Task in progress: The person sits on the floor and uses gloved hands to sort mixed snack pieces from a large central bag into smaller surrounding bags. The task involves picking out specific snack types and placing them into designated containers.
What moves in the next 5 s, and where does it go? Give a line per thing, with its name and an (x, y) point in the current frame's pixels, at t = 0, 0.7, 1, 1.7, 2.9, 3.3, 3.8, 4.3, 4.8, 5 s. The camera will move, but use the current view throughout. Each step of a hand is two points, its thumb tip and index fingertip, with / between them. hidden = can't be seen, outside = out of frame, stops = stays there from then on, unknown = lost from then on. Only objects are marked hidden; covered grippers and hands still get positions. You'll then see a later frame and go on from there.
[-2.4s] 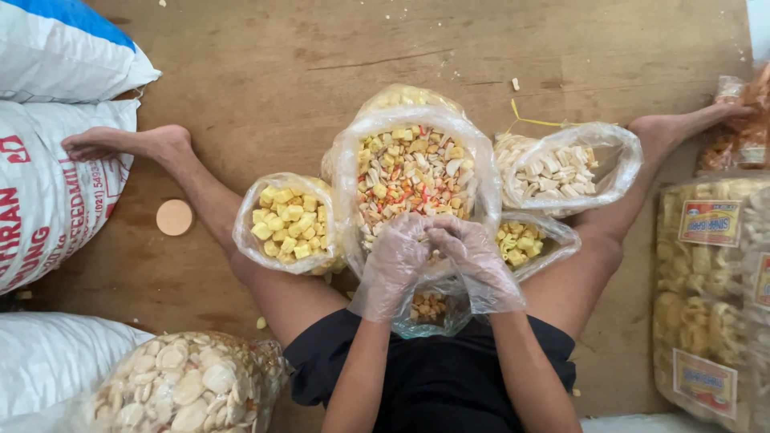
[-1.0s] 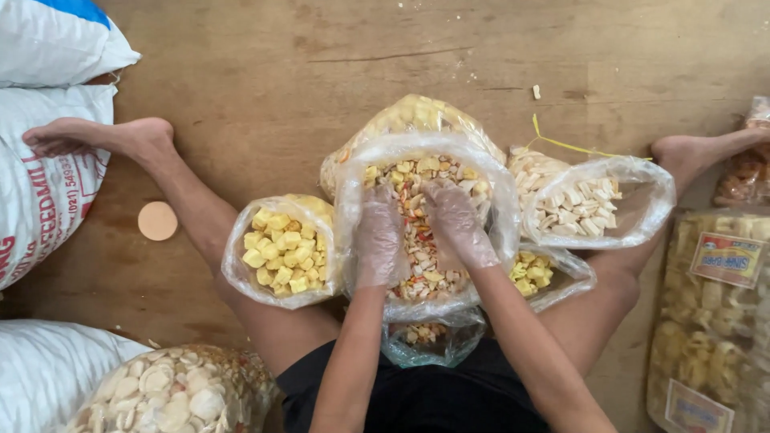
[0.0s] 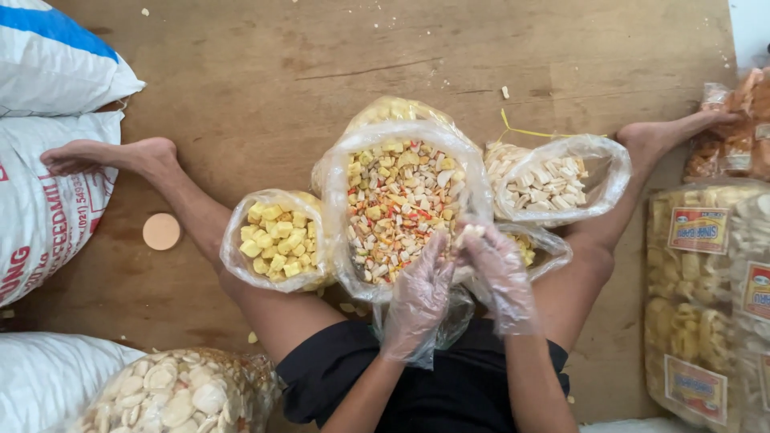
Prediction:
white cracker piece: hidden hidden hidden hidden hidden (412, 212) (466, 208) hidden hidden hidden
left hand: (449, 263)/(445, 229) (402, 180)/(409, 205) (398, 195)/(399, 196) (367, 190)/(365, 197) (395, 219)/(396, 207) (397, 225)/(396, 219) (409, 234)/(403, 221) (385, 209)/(382, 210) (389, 212)/(387, 211) (389, 210)/(389, 215)
right hand: (468, 233)/(461, 220) (433, 207)/(425, 197) (433, 198)/(437, 192) (432, 180)/(439, 186) (415, 197)/(419, 204) (419, 200)/(408, 196) (458, 209)/(464, 191) (466, 192)/(465, 180) (417, 203)/(418, 199) (412, 204)/(411, 194)

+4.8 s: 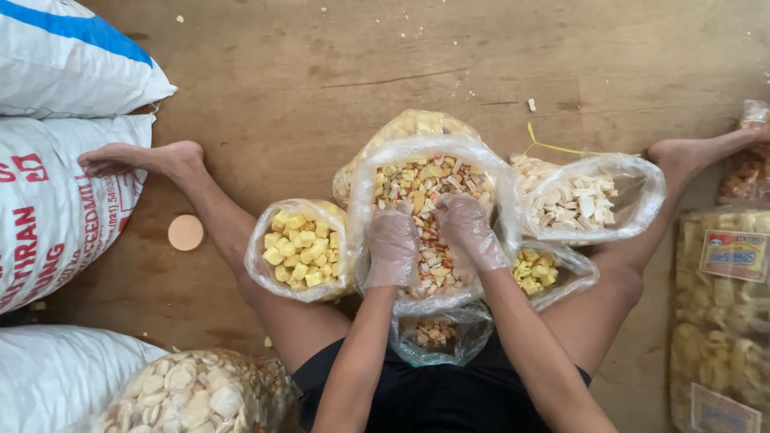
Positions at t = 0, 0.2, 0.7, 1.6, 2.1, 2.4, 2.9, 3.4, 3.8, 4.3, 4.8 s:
white cracker piece: hidden hidden hidden hidden hidden (438, 252) (442, 256) (590, 222) hidden hidden hidden
left hand: (406, 223)/(404, 222) (406, 221)/(405, 226) (414, 248)/(418, 229) (464, 271)/(473, 257) (459, 269)/(458, 250) (443, 259)/(433, 237) (453, 262)/(441, 240) (438, 257)/(430, 240) (444, 264)/(438, 244) (429, 250)/(427, 233) (438, 225)/(439, 233)
right hand: (435, 216)/(436, 211) (430, 217)/(429, 207) (430, 222)/(429, 213) (451, 259)/(444, 232) (437, 265)/(440, 230) (509, 231)/(511, 216) (449, 252)/(445, 231) (582, 224)/(609, 206) (439, 278)/(428, 268) (545, 207)/(565, 196) (469, 210)/(467, 209)

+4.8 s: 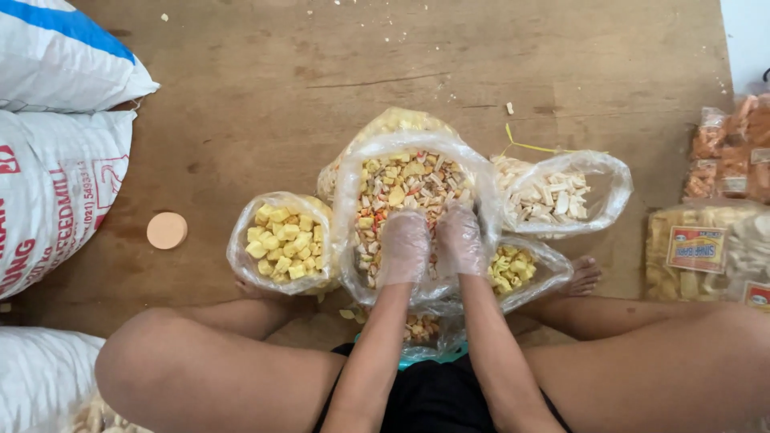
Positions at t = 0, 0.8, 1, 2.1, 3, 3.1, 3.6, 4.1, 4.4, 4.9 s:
left hand: (421, 223)/(422, 231) (409, 240)/(413, 250) (393, 246)/(408, 261) (385, 229)/(405, 252) (390, 231)/(401, 250) (401, 236)/(404, 243) (415, 214)/(415, 212) (412, 232)/(404, 231) (413, 225)/(402, 221) (408, 222)/(405, 216)
right hand: (451, 209)/(449, 209) (427, 213)/(438, 228) (434, 213)/(433, 233) (471, 201)/(476, 179) (508, 241)/(499, 231) (512, 252)/(509, 243) (427, 213)/(423, 205) (423, 226)/(422, 225) (424, 222)/(420, 216) (491, 200)/(487, 199)

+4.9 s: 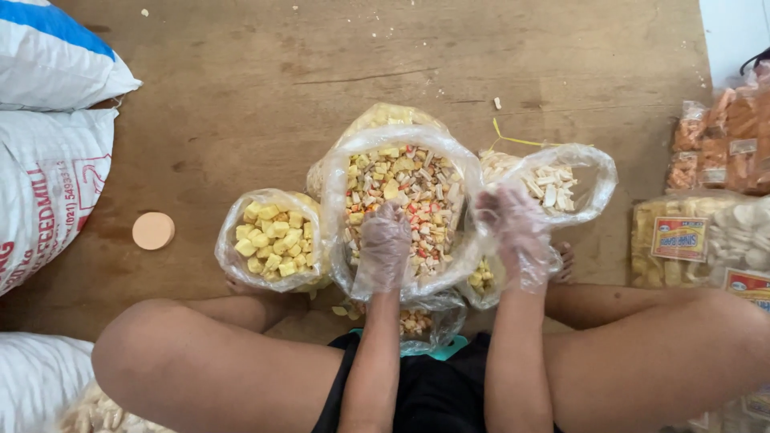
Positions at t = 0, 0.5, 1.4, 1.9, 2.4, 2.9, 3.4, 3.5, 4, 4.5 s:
left hand: (403, 217)/(399, 211) (412, 206)/(401, 198) (382, 229)/(378, 233) (370, 238)/(372, 225) (364, 242)/(357, 208) (366, 241)/(361, 223) (363, 236)/(356, 230) (370, 235)/(361, 230) (443, 239)/(444, 237) (379, 210)/(390, 196)
right hand: (486, 194)/(481, 192) (420, 220)/(426, 185) (438, 199)/(444, 186) (431, 232)/(440, 233) (420, 231)/(418, 223) (451, 242)/(446, 225) (508, 253)/(505, 242) (505, 248)/(508, 238) (444, 252)/(431, 232) (468, 245)/(459, 223)

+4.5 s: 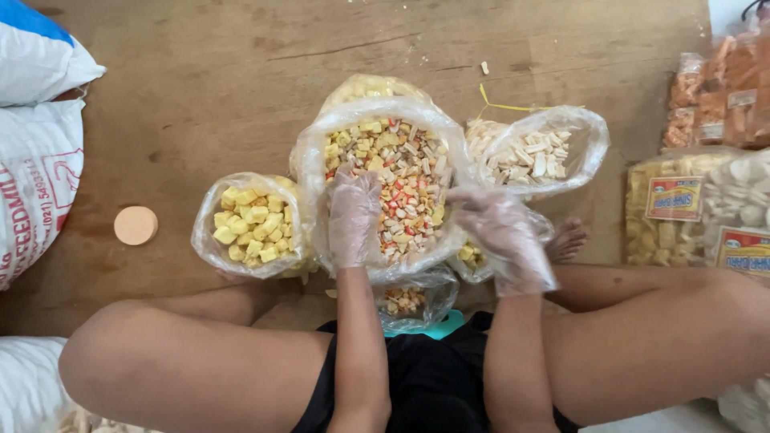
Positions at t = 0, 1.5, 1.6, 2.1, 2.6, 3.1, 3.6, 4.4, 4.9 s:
left hand: (360, 192)/(372, 176) (375, 190)/(382, 187) (390, 195)/(394, 195) (415, 216)/(414, 204) (347, 212)/(360, 206) (407, 242)/(409, 248) (373, 220)/(382, 225) (367, 201)/(364, 198) (393, 194)/(390, 183)
right hand: (451, 222)/(441, 200) (425, 218)/(413, 218) (414, 208)/(411, 204) (415, 209)/(413, 203) (489, 215)/(500, 200) (384, 173)/(384, 157) (383, 152)/(384, 143) (454, 213)/(443, 205) (486, 213)/(488, 188)

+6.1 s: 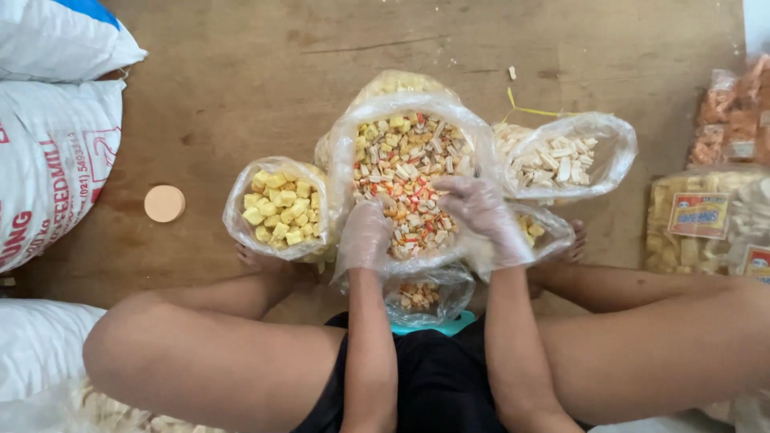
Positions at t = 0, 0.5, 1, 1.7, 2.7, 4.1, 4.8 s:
orange and white snack piece: hidden hidden hidden (412, 189) (413, 268) hidden hidden
left hand: (394, 222)/(395, 210) (393, 222)/(398, 218) (390, 214)/(395, 215) (403, 196)/(408, 178) (373, 206)/(378, 191) (383, 175)/(382, 180) (383, 198)/(385, 199)
right hand: (440, 204)/(432, 188) (424, 203)/(424, 196) (416, 195)/(417, 199) (410, 191)/(402, 185) (418, 266)/(414, 256) (410, 215)/(403, 204) (417, 226)/(412, 204)

